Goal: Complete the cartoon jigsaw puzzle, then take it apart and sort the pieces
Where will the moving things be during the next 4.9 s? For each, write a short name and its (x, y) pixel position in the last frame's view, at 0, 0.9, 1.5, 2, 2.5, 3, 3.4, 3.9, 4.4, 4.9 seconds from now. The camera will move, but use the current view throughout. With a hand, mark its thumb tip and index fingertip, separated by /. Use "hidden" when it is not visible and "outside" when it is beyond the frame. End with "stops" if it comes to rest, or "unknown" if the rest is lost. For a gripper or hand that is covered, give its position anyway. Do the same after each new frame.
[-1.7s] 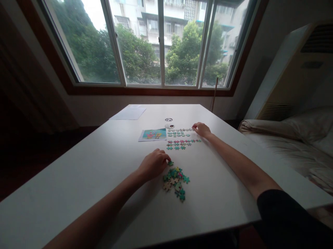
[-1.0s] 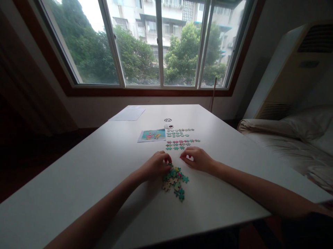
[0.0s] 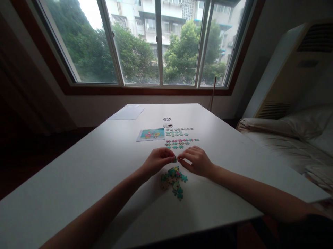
green jigsaw piece: (176, 159) (190, 138) (191, 138) stops
pale green jigsaw piece: hidden hidden hidden hidden hidden hidden hidden hidden (174, 168) (174, 160)
left hand: (176, 160)/(174, 158) (171, 164)/(172, 165) (171, 166)/(171, 166) (171, 167)/(172, 168) (171, 169)/(172, 169) (171, 169)/(171, 170) (171, 170)/(171, 170) (176, 173)/(173, 171) (177, 169)/(173, 168) (176, 157)/(177, 158)
right hand: (180, 161)/(179, 160) (196, 140)/(194, 139) (197, 138)/(196, 138) (195, 136)/(195, 137) (194, 133)/(194, 133) (192, 134)/(191, 134) (189, 137)/(188, 138) (184, 159)/(182, 160) (182, 162)/(180, 163) (178, 165)/(179, 163)

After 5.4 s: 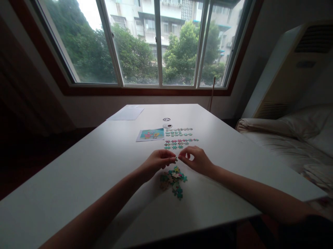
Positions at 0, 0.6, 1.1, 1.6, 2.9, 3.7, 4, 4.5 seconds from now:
pale green jigsaw piece: (176, 160) (176, 156) (185, 145) (185, 144) (196, 129) stops
left hand: (176, 160)/(176, 158) (175, 157)/(173, 157) (171, 158)/(170, 159) (169, 158)/(169, 159) (169, 162)/(171, 164) (173, 171)/(181, 170) stops
right hand: (179, 159)/(181, 158) (180, 160)/(180, 155) (188, 149)/(188, 143) (188, 147)/(188, 142) (196, 129)/(197, 128) (188, 138)/(186, 137) (185, 155)/(183, 155) (182, 160)/(180, 161)

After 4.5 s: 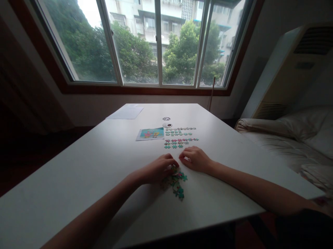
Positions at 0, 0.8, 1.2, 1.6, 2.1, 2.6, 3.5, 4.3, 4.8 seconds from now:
yellow-green jigsaw piece: (176, 168) (178, 155) (178, 154) (191, 136) (193, 142) stops
teal jigsaw piece: hidden (179, 164) (179, 164) (179, 164) (179, 164) (175, 163) (175, 162) (178, 158) (178, 156)
left hand: (173, 171)/(179, 168) (178, 155)/(175, 156) (178, 155)/(175, 156) (169, 159)/(170, 161) (172, 165)/(177, 166) (172, 164)/(174, 163) (172, 162)/(174, 164) (175, 158)/(175, 162) (177, 160)/(176, 159)
right hand: (182, 159)/(181, 160) (181, 159)/(181, 156) (183, 156)/(181, 155) (195, 138)/(194, 137) (196, 143)/(195, 143) (195, 145)/(193, 145) (194, 144)/(191, 144) (183, 159)/(182, 160) (185, 156)/(183, 156)

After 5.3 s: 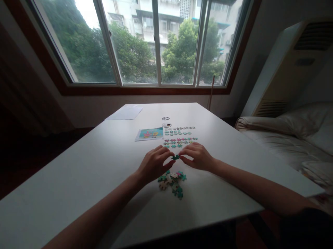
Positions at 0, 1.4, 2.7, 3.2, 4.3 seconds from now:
teal jigsaw piece: (176, 157) (184, 128) (182, 131) stops
green patterned jigsaw piece: hidden hidden (163, 171) (170, 171) (175, 156)
left hand: (174, 160)/(175, 157) (165, 165)/(167, 164) (164, 174)/(165, 172) (169, 171)/(170, 172) (175, 158)/(175, 157)
right hand: (182, 158)/(180, 157) (186, 130)/(186, 130) (181, 140)/(181, 141) (183, 160)/(181, 161) (178, 161)/(178, 157)

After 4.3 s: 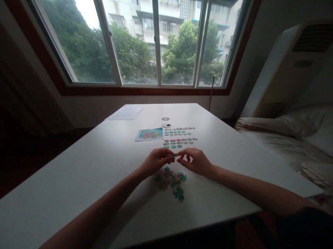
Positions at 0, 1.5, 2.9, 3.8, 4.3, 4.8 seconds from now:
green patterned jigsaw piece: (175, 156) (187, 144) (191, 133) stops
dark teal jigsaw piece: hidden (170, 172) (169, 158) (174, 157) (175, 158) (191, 136)
left hand: (175, 158)/(175, 157) (171, 174)/(171, 170) (169, 159)/(170, 161) (172, 161)/(174, 157) (174, 162)/(174, 156) (165, 164)/(165, 164)
right hand: (178, 161)/(178, 157) (190, 149)/(188, 142) (191, 134)/(190, 133) (178, 161)/(179, 159) (180, 159)/(180, 158) (197, 137)/(196, 137)

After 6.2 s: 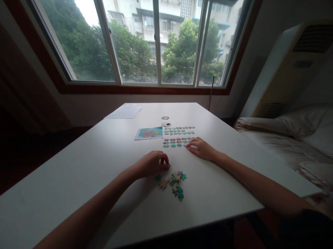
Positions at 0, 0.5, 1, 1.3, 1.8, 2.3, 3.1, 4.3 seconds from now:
teal-green jigsaw piece: (168, 166) (168, 167) (168, 163) (168, 163) (173, 160) (176, 159) (189, 138) (192, 145)
green jigsaw piece: (158, 178) (158, 178) (158, 178) (158, 178) (158, 178) (158, 178) (158, 177) (159, 166)
left hand: (168, 167)/(168, 166) (169, 169)/(167, 166) (166, 163)/(167, 163) (165, 164)/(166, 164) (171, 161)/(170, 161) (174, 160)/(173, 159) (158, 176)/(156, 173) (157, 169)/(161, 165)
right hand: (190, 149)/(186, 148) (189, 148)/(186, 149) (190, 147)/(186, 148) (187, 151)/(183, 151) (179, 163)/(177, 161) (180, 160)/(178, 160) (195, 140)/(193, 140) (195, 145)/(193, 147)

